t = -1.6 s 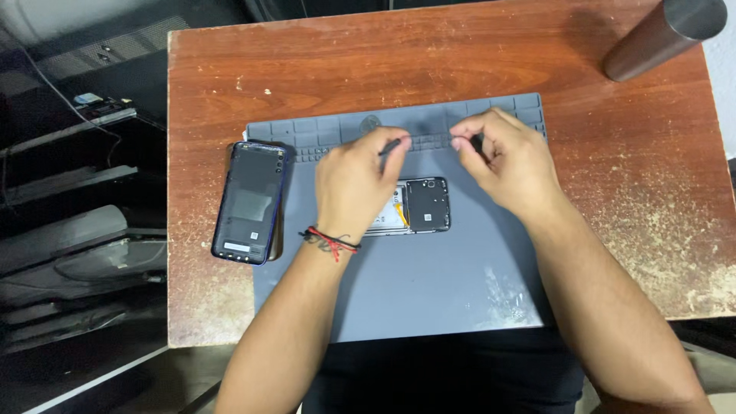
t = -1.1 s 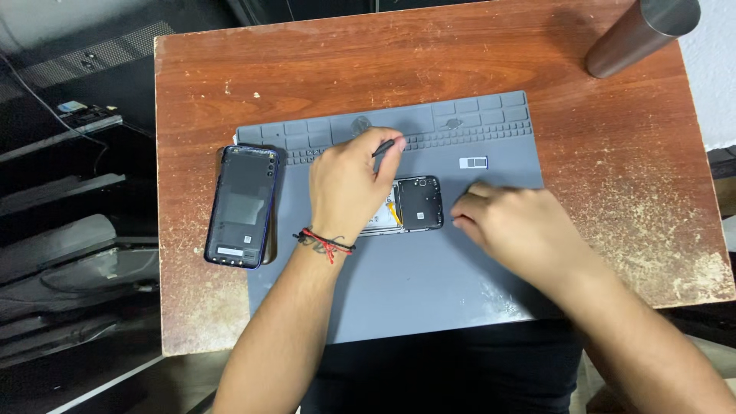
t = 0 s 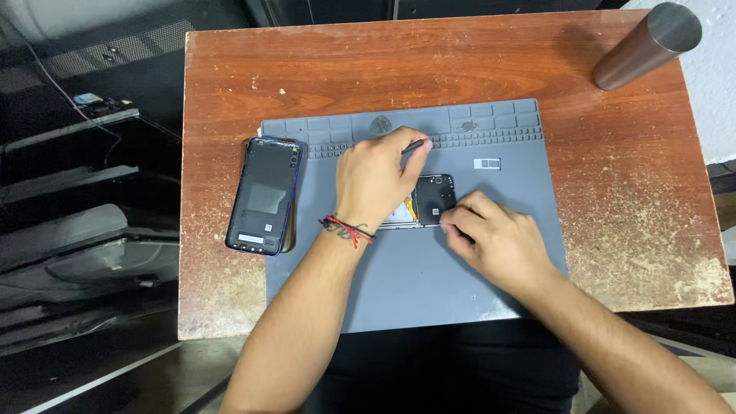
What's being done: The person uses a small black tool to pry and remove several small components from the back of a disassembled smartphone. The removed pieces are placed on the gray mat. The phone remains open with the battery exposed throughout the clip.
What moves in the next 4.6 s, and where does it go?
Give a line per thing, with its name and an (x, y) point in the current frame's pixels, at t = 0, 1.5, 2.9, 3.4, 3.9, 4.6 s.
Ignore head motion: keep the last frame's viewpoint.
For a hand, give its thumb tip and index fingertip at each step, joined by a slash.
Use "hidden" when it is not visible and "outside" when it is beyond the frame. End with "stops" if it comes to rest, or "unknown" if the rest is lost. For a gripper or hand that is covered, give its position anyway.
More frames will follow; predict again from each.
small black screwdriver: (413, 146) (458, 197) (453, 211) (454, 214) stops
left hand: (423, 149)/(422, 145) (454, 204)/(464, 200) (441, 216)/(454, 216) (453, 227)/(454, 216) stops
right hand: (449, 220)/(451, 225) (462, 195)/(463, 188) (455, 208)/(459, 207) (447, 212)/(460, 210) (449, 216)/(454, 218) (449, 220)/(463, 220)

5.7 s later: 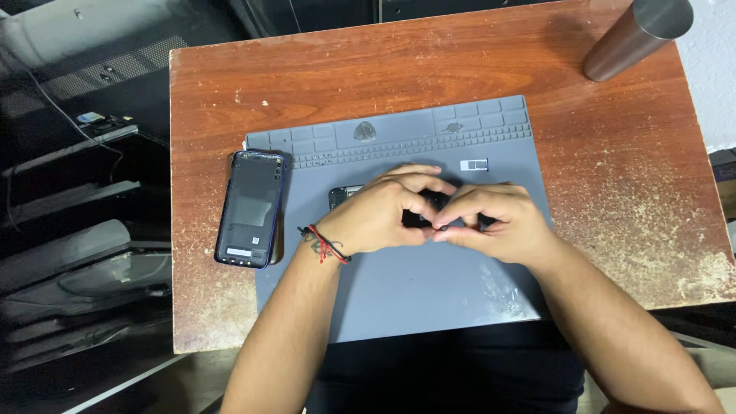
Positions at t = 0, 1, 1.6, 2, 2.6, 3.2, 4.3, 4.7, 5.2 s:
small black screwdriver: (440, 228) (314, 114) (314, 117) (316, 116) (320, 118) hidden (413, 189) stops
left hand: (437, 238)/(445, 230) (327, 128)/(340, 117) (327, 134)/(338, 128) (327, 133)/(339, 127) (331, 133)/(343, 130) (361, 140)/(380, 138) (412, 194)/(422, 188) (410, 197)/(419, 189) (409, 199)/(416, 200)
right hand: (433, 233)/(439, 221) (432, 171)/(432, 162) (410, 147)/(415, 152) (413, 170)/(418, 173) (408, 204)/(420, 210) (415, 175)/(408, 150) (419, 183)/(413, 181) (419, 184)/(411, 182) (419, 188)/(414, 189)

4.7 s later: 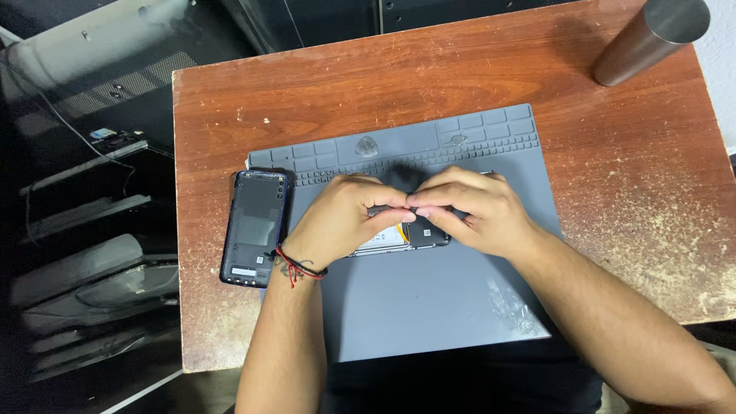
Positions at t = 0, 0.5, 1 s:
left hand: (410, 216)/(419, 209) (409, 218)/(417, 219) (421, 233)/(412, 213)
right hand: (419, 204)/(411, 202) (419, 209)/(414, 210) (413, 216)/(418, 220)

